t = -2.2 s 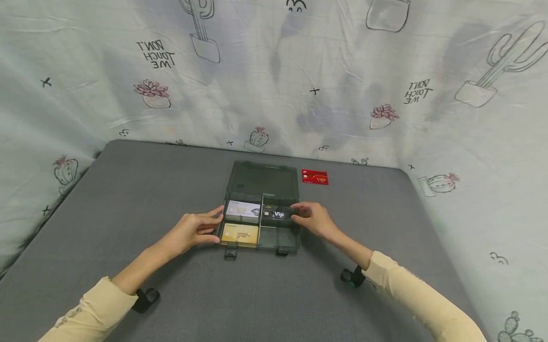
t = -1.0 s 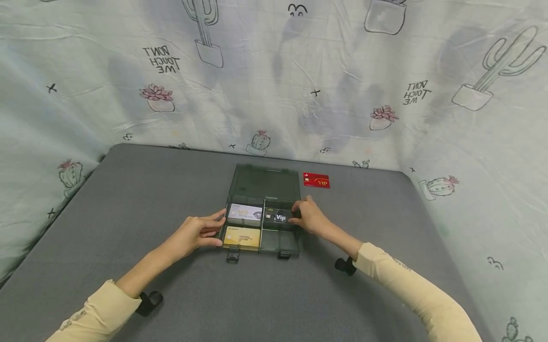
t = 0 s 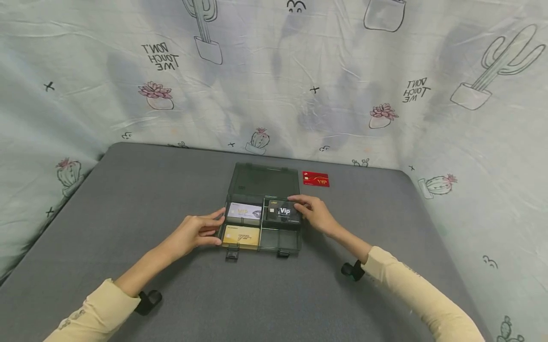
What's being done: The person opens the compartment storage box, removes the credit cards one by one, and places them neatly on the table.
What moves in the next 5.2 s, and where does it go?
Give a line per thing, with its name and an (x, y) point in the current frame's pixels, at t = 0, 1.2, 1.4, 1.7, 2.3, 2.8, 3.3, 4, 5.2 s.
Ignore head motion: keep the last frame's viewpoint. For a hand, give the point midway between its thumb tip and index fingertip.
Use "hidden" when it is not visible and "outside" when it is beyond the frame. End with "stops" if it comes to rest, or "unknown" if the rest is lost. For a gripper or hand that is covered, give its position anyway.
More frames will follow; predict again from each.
black VIP card: (284, 211) (294, 221) (295, 217) (299, 214) (308, 212) (317, 214) (327, 208) (327, 204) (319, 200)
right hand: (288, 204) (296, 223) (298, 220) (302, 216) (311, 215) (320, 217) (330, 211) (328, 206) (322, 201)

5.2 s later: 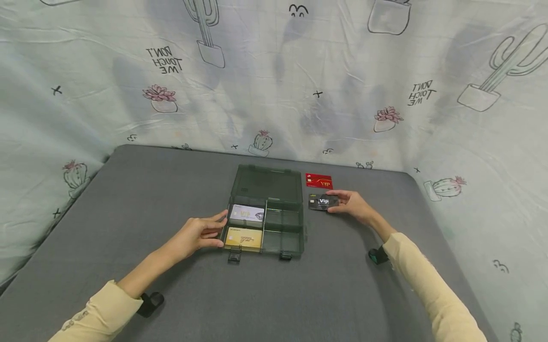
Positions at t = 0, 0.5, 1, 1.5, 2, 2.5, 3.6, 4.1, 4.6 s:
right hand: (326, 203) (325, 203) (326, 205) (326, 203) (328, 204) (329, 204) (332, 203) (347, 204) (322, 218)

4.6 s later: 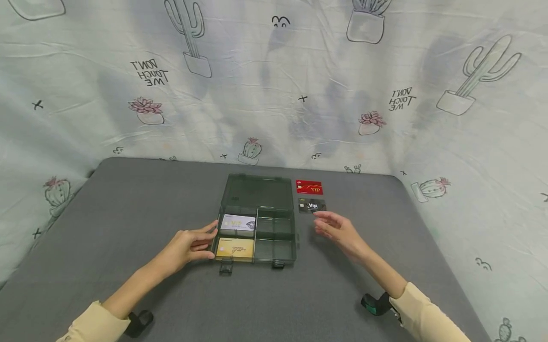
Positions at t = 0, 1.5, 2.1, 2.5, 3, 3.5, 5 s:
yellow card: (235, 248) (235, 248) (236, 246) (236, 247) (236, 246) (239, 242) (261, 245)
right hand: (314, 220) (246, 244) (245, 252) (245, 247) (245, 244) (243, 234) (261, 246)

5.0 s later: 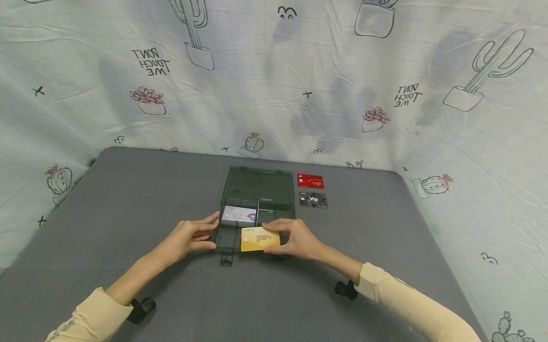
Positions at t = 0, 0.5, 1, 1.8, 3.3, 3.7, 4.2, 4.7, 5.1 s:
yellow card: (260, 239) (269, 244) (279, 246) (302, 235) (324, 231) (321, 228) (318, 222) stops
right hand: (260, 241) (270, 246) (281, 250) (304, 239) (324, 235) (322, 231) (318, 224) stops

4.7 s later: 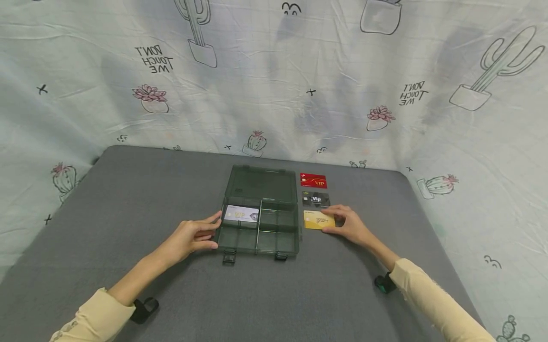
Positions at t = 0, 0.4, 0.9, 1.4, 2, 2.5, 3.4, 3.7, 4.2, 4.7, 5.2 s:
right hand: (320, 223) (320, 224) (321, 223) (325, 224) (326, 224) (328, 224) (330, 224) (334, 221) (325, 218) (293, 221) (267, 216)

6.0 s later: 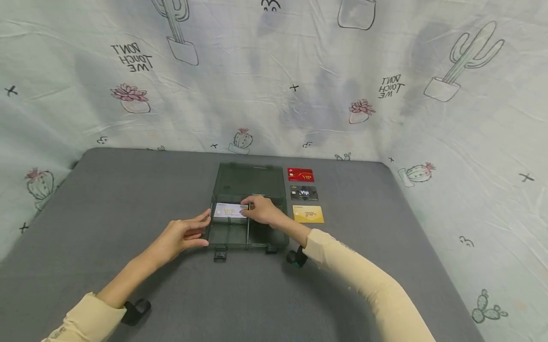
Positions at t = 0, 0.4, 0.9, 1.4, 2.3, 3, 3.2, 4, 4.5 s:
pale lavender card: (230, 210) (230, 210) (231, 209) (229, 208) (244, 208) (251, 212) (253, 213) (262, 219) (274, 224)
right hand: (237, 210) (236, 210) (237, 208) (235, 208) (245, 205) (253, 214) (255, 215) (266, 220) (277, 227)

